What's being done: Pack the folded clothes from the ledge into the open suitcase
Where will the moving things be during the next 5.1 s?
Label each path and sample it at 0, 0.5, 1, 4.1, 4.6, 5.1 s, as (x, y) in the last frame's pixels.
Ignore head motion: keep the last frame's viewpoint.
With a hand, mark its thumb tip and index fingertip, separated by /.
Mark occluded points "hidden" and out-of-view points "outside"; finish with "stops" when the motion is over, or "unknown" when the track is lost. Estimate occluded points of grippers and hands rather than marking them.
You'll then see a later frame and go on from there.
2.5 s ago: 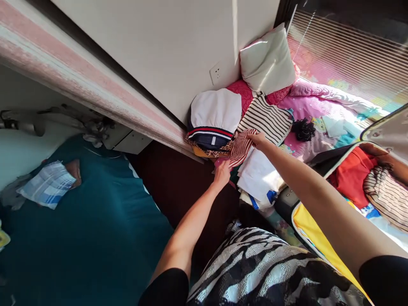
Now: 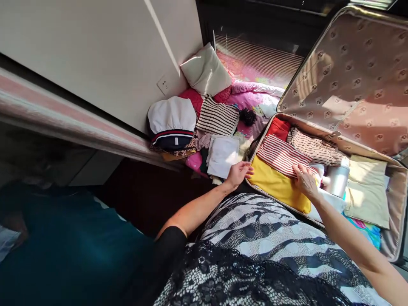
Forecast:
red and white striped garment: (280, 156) (288, 156) (300, 140) (277, 145) stops
plain white folded garment: (224, 156) (224, 156) (224, 156) (315, 177) (329, 209) (334, 214)
right hand: (297, 178)/(293, 167) (302, 173)/(302, 168) (281, 168)/(281, 156) (332, 186)/(329, 184) (351, 212)/(348, 216) (360, 220)/(357, 219)

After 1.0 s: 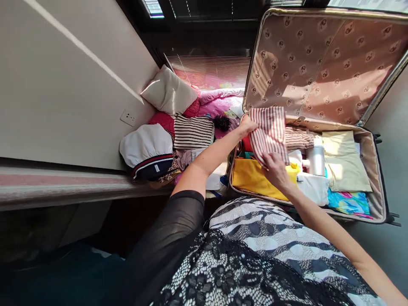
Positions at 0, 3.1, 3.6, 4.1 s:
red and white striped garment: (269, 134) (251, 143) stops
plain white folded garment: (215, 176) (292, 164) (315, 189) (323, 191)
left hand: (251, 127)/(249, 114) (270, 158)/(268, 153) (297, 182)/(291, 173) (305, 187)/(303, 181)
right hand: (260, 166)/(256, 155) (310, 168)/(307, 167) (334, 186)/(334, 191) (347, 189)/(345, 189)

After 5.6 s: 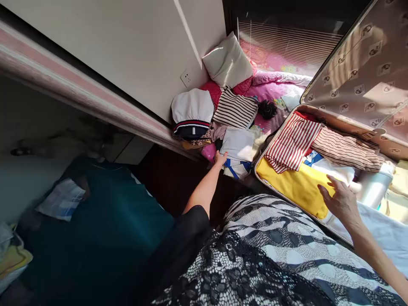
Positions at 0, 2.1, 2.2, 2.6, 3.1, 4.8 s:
white garment with blue trim: (238, 149) (333, 158) (325, 164) (328, 162) (329, 159) (330, 150)
cream garment with faint green print: (258, 140) (258, 140) (258, 140) (258, 140) (258, 140) (240, 144)
left hand: (228, 153)/(221, 149) (311, 161)/(307, 143) (306, 158)/(301, 143) (266, 159)/(268, 151) (235, 164)/(230, 157) unknown
right hand: (319, 185)/(324, 177) (339, 183)/(337, 176) (334, 184)/(346, 177) (305, 172)/(314, 158) (285, 170)/(291, 160) (254, 131)/(252, 131)

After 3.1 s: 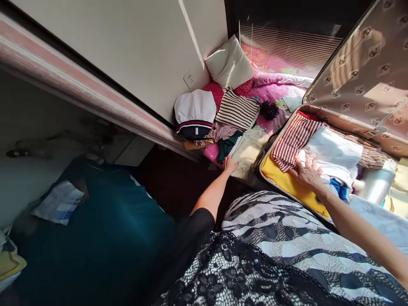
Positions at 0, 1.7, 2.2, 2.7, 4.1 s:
white garment with blue trim: (331, 157) (335, 150) stops
cream garment with faint green print: (247, 151) (246, 144) (322, 169) (329, 198) (328, 204)
off-white folded trousers: hidden hidden (258, 160) (258, 160) (245, 150)
right hand: (289, 168)/(294, 159) (258, 129)/(256, 130) (347, 159)/(347, 160) unknown

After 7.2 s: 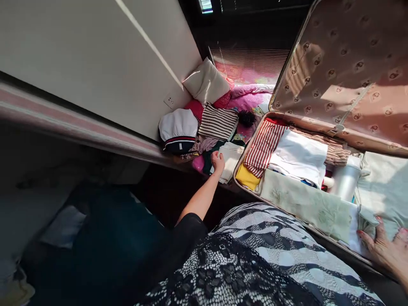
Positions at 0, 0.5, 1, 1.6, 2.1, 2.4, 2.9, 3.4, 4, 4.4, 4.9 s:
small ivory folded garment: (231, 160) (229, 162) (212, 160) (307, 183) (373, 182) (375, 180) (385, 179) (379, 174) stops
dark teal garment: (210, 159) (210, 159) (210, 159) (210, 159) (210, 159) (210, 159) (210, 159) (224, 158) (222, 155) (208, 158) (243, 121)
left hand: (231, 156)/(228, 154) (224, 168)/(221, 165) (207, 162)/(214, 160) (311, 165)/(314, 161) (403, 172)/outside (380, 190)/(392, 180) (301, 173)/(305, 168) (216, 167)/(207, 163) (220, 173)/(224, 168) (195, 158)/(201, 153) (199, 136)/(211, 127)

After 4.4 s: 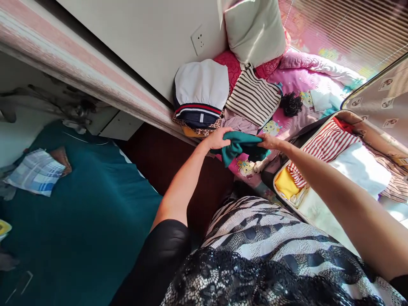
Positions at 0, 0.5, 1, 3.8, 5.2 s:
dark teal garment: (242, 145) (376, 131) (327, 188) outside (385, 219)
left hand: (228, 142)/(235, 137) (290, 132)/(315, 122) (288, 195)/(297, 195) unknown

